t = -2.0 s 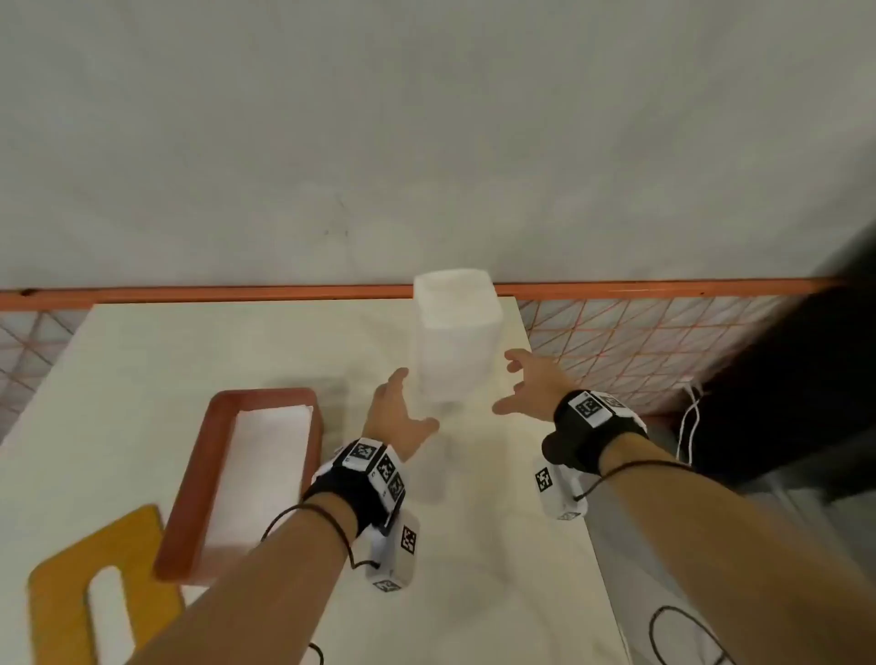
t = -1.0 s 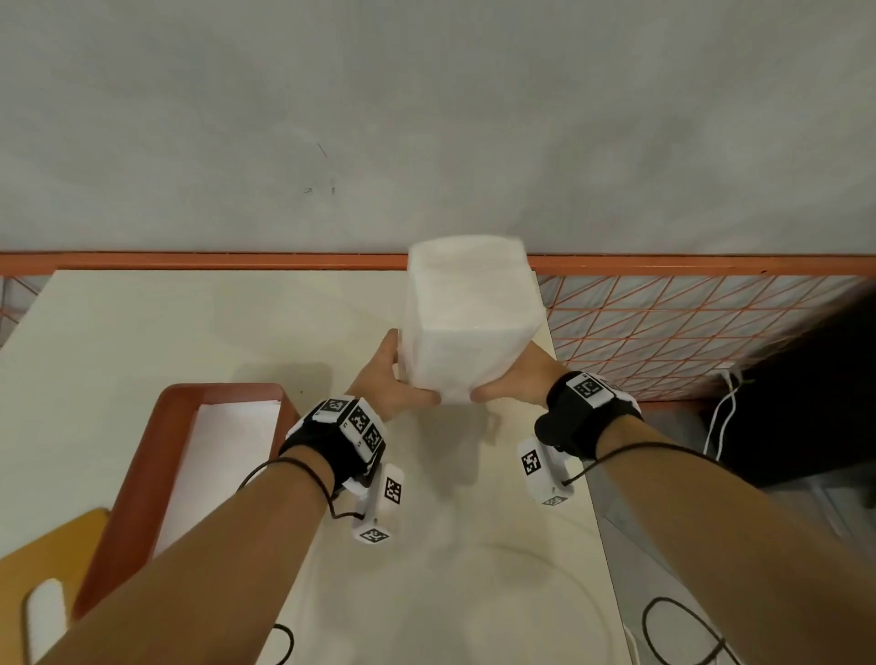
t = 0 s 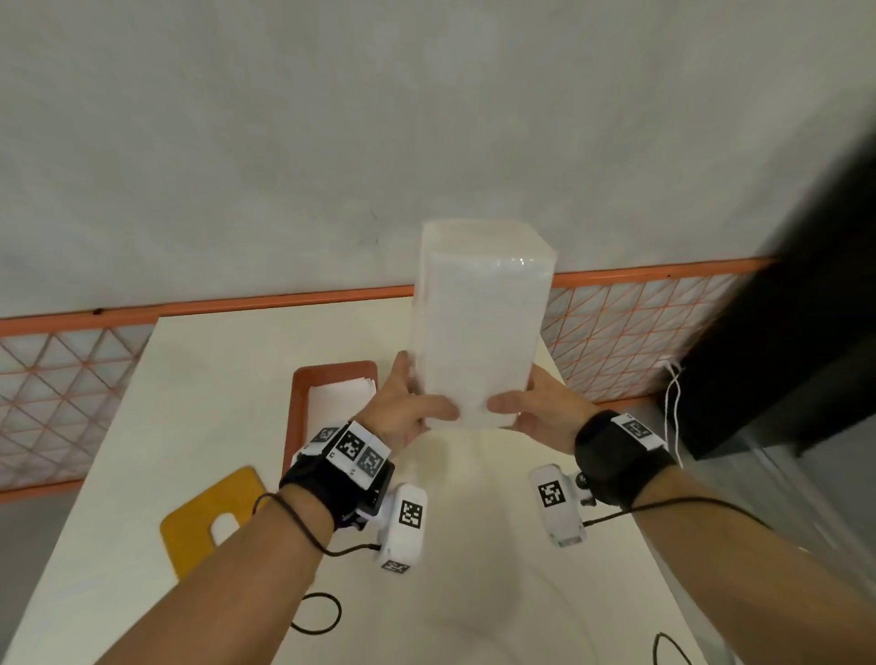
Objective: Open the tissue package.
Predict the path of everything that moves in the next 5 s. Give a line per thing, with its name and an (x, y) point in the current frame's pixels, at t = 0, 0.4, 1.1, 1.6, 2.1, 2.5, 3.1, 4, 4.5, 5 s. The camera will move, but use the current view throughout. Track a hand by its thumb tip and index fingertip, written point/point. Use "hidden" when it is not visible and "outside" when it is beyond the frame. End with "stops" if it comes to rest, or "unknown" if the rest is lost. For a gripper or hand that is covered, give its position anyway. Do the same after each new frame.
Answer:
stack of white tissues: (480, 324) (483, 357) (485, 426) (478, 437) (476, 442) (473, 445) (478, 441) (477, 441) (474, 440) (468, 439)
clear plastic tissue wrapper: (480, 324) (483, 357) (485, 426) (478, 434) (475, 436) (473, 438) (479, 435) (481, 431) (476, 428) (471, 428)
left hand: (459, 421)/(440, 363) (468, 429)/(423, 356) (477, 405)/(463, 386) (474, 401)/(460, 405) (474, 404)/(471, 386) (443, 413)/(466, 389) (481, 422)/(466, 386) (467, 431)/(466, 418) (464, 408)/(456, 382) (459, 389)/(455, 395)
right hand: (483, 407)/(470, 361) (493, 421)/(478, 393) (520, 407)/(501, 458) (487, 423)/(520, 456) (481, 414)/(485, 399) (479, 400)/(488, 400) (491, 382)/(511, 419) (539, 366)/(514, 377) (483, 414)/(506, 350) (495, 407)/(506, 346)

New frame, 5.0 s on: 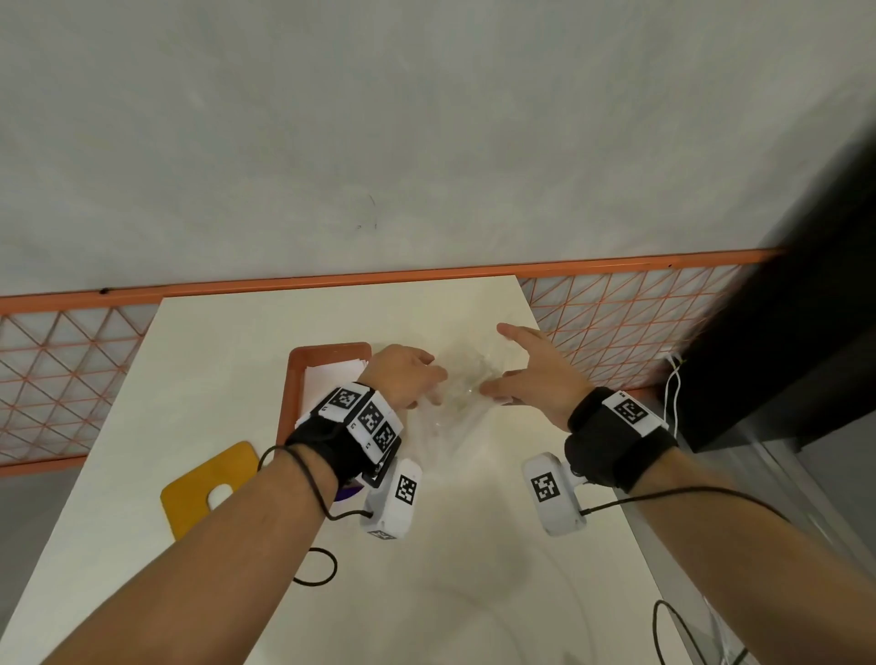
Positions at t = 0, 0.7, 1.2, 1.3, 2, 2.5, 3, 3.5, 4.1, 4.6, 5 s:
stack of white tissues: (453, 415) (457, 416) (455, 413) (455, 414) (462, 419) (475, 421) (473, 422) (475, 424) (472, 418) (474, 406) (476, 395)
clear plastic tissue wrapper: (456, 406) (461, 408) (455, 407) (455, 407) (460, 410) (476, 422) (474, 429) (474, 437) (470, 439) (467, 444) (466, 449)
left hand: (446, 368)/(443, 374) (450, 417)/(463, 401) (454, 419)/(424, 352) (460, 423)/(424, 357) (479, 407)/(468, 379) (482, 447)/(467, 383) (473, 445)/(474, 387) (476, 423)/(464, 378) (468, 415)/(467, 388) (467, 417)/(460, 387) (466, 416)/(459, 385)
right hand: (480, 386)/(494, 328) (486, 405)/(488, 387) (490, 400)/(479, 363) (494, 409)/(469, 373) (503, 403)/(479, 394) (504, 412)/(484, 396) (499, 403)/(487, 394) (496, 389)/(486, 374) (505, 407)/(489, 377) (497, 415)/(485, 375) (490, 413)/(481, 378)

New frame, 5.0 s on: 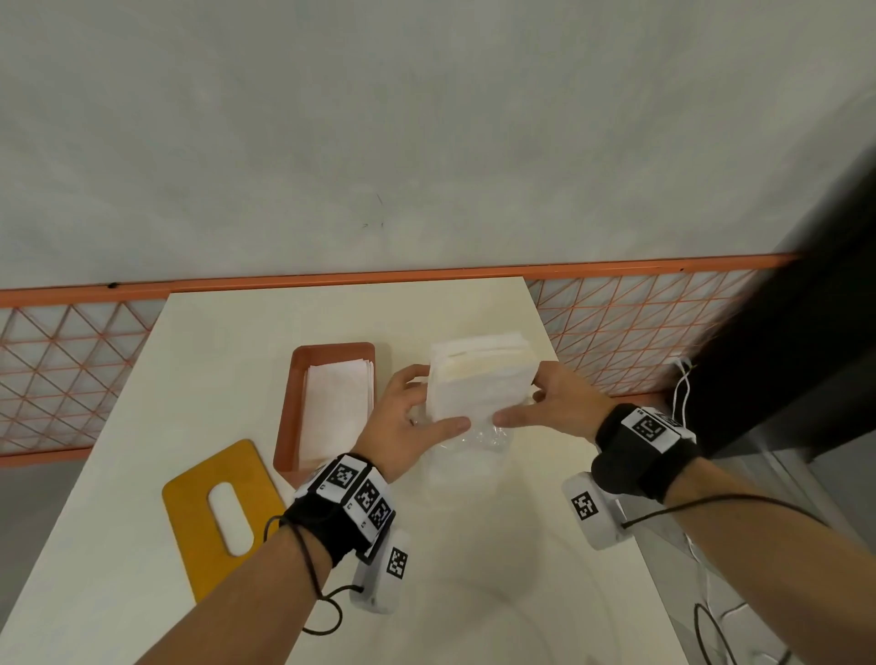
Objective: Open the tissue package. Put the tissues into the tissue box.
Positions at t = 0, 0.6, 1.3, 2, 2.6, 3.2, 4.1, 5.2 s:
stack of white tissues: (479, 400) (480, 374) (492, 355) (500, 317) (468, 308) (345, 375) (326, 396) (326, 405)
clear plastic tissue wrapper: (469, 451) (470, 448) (472, 447) (491, 459) (458, 465) stops
left hand: (468, 421)/(462, 389) (470, 408)/(460, 370) (466, 452)/(430, 361) (477, 435)/(450, 411) (390, 302)/(426, 324) (319, 380)/(305, 335) (303, 416)/(317, 383) (291, 426)/(311, 385)
right hand: (493, 419)/(485, 383) (495, 403)/(487, 375) (504, 380)/(499, 347) (510, 337)/(507, 315) (489, 325)/(476, 285) (358, 375)/(363, 320) (337, 393)/(352, 343) (345, 398)/(336, 336)

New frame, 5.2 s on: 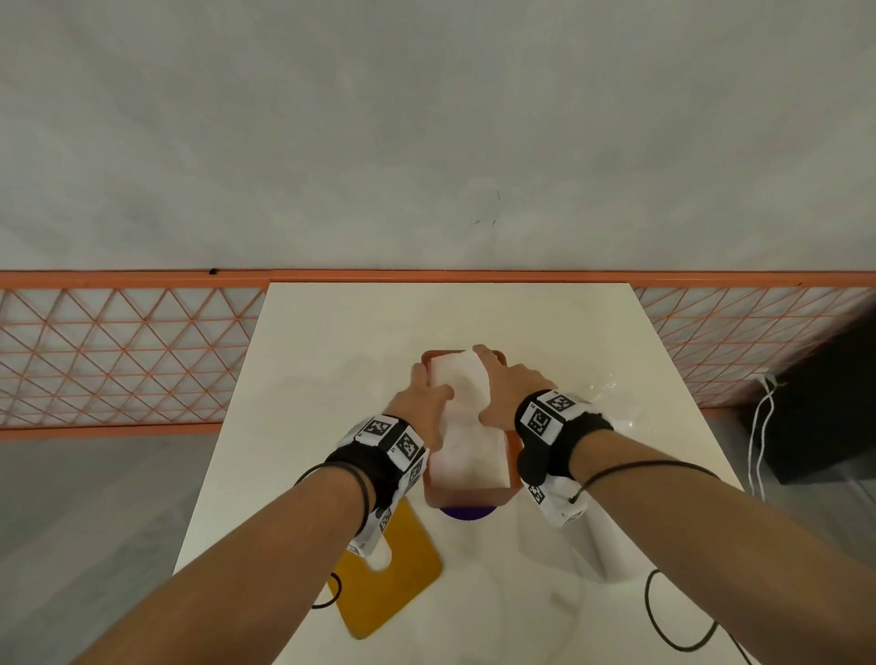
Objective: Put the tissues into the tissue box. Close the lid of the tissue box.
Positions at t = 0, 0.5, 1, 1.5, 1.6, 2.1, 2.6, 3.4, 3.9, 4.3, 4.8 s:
yellow slotted tissue box lid: (376, 559) (376, 559) (376, 559) (376, 559) (376, 559) (376, 559) (371, 544) (359, 536) (342, 536) (321, 498) (456, 419)
left hand: (435, 440)/(448, 395) (450, 473)/(446, 397) (450, 484)/(454, 406) (433, 484)/(451, 422) (441, 471)/(454, 420) (403, 442)/(416, 434) (341, 525)/(304, 505) (326, 548)/(313, 536) (284, 561)/(274, 530) (255, 530)/(252, 497) (412, 448)/(397, 412)
right hand: (490, 413)/(475, 345) (483, 447)/(480, 378) (477, 434)/(477, 371) (483, 461)/(481, 393) (481, 454)/(481, 390) (499, 395)/(486, 387) (406, 473)/(393, 438) (371, 546)/(390, 495) (367, 519)/(378, 491) (355, 476)/(358, 434) (495, 418)/(495, 395)

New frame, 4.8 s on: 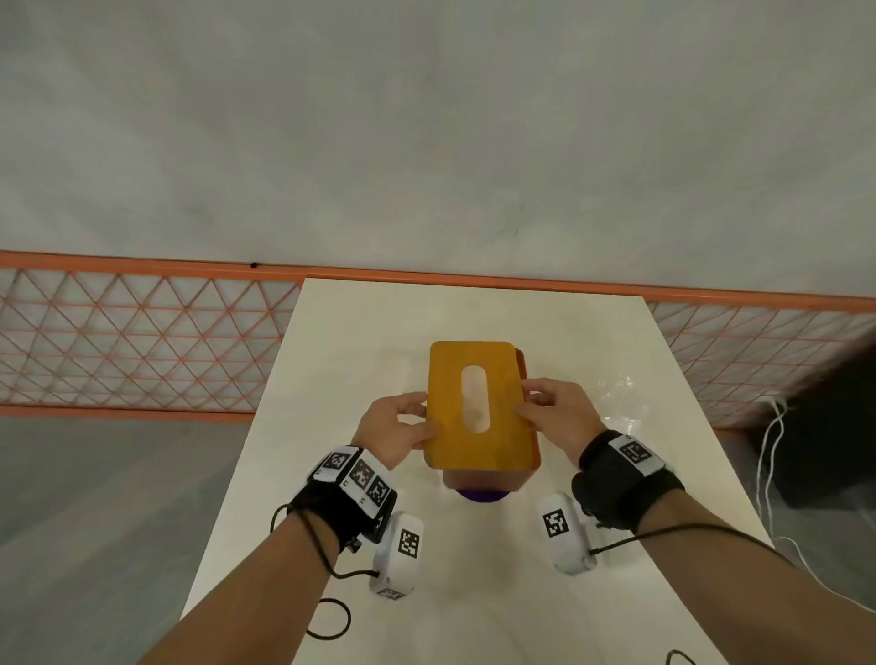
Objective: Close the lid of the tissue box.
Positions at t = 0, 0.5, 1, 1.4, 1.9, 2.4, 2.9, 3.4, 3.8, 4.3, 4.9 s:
left hand: (438, 425)/(424, 394) (456, 412)/(446, 390) (458, 414)/(449, 390) (457, 417)/(445, 392) (457, 418)/(443, 393) (459, 419)/(446, 393) (450, 405)/(446, 397) (450, 365)/(444, 351) (449, 371)/(450, 347) (458, 356)/(458, 348) (470, 370)/(442, 354)
right hand: (515, 403)/(515, 384) (526, 399)/(526, 385) (529, 400)/(527, 383) (528, 402)/(526, 384) (527, 402)/(530, 386) (526, 400)/(528, 386) (534, 382)/(531, 377) (509, 350)/(509, 352) (508, 354)/(508, 353) (507, 350)/(504, 355) (513, 355)/(529, 349)

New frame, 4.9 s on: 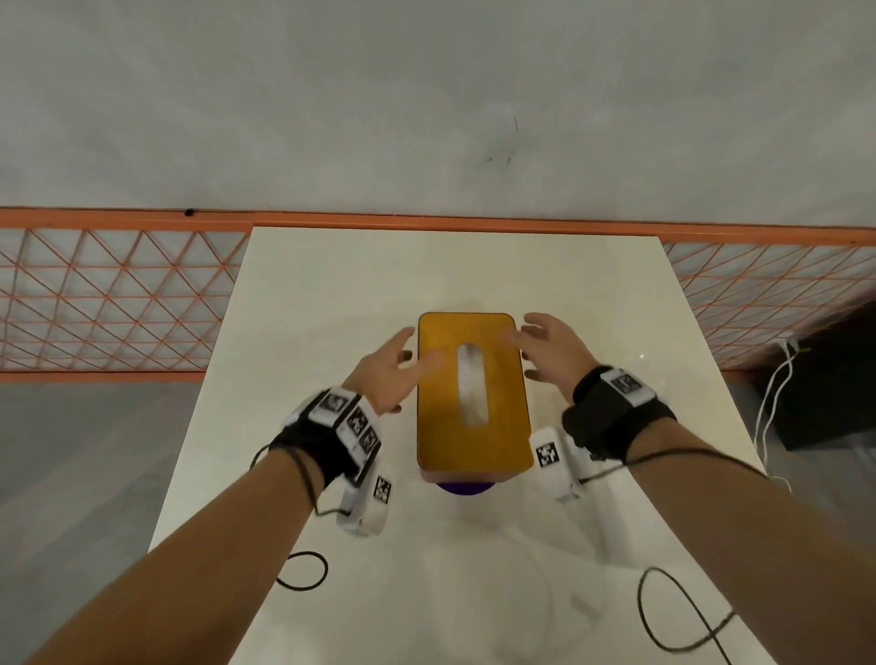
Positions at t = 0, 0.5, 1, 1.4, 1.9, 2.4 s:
left hand: (446, 351)/(414, 325) (465, 468)/(424, 396) (454, 453)/(425, 405) (444, 449)/(422, 398) (451, 414)/(438, 355) (451, 424)/(439, 364)
right hand: (500, 327)/(522, 315) (483, 450)/(499, 399) (482, 446)/(506, 398) (483, 435)/(505, 403) (487, 411)/(504, 344) (489, 418)/(504, 350)

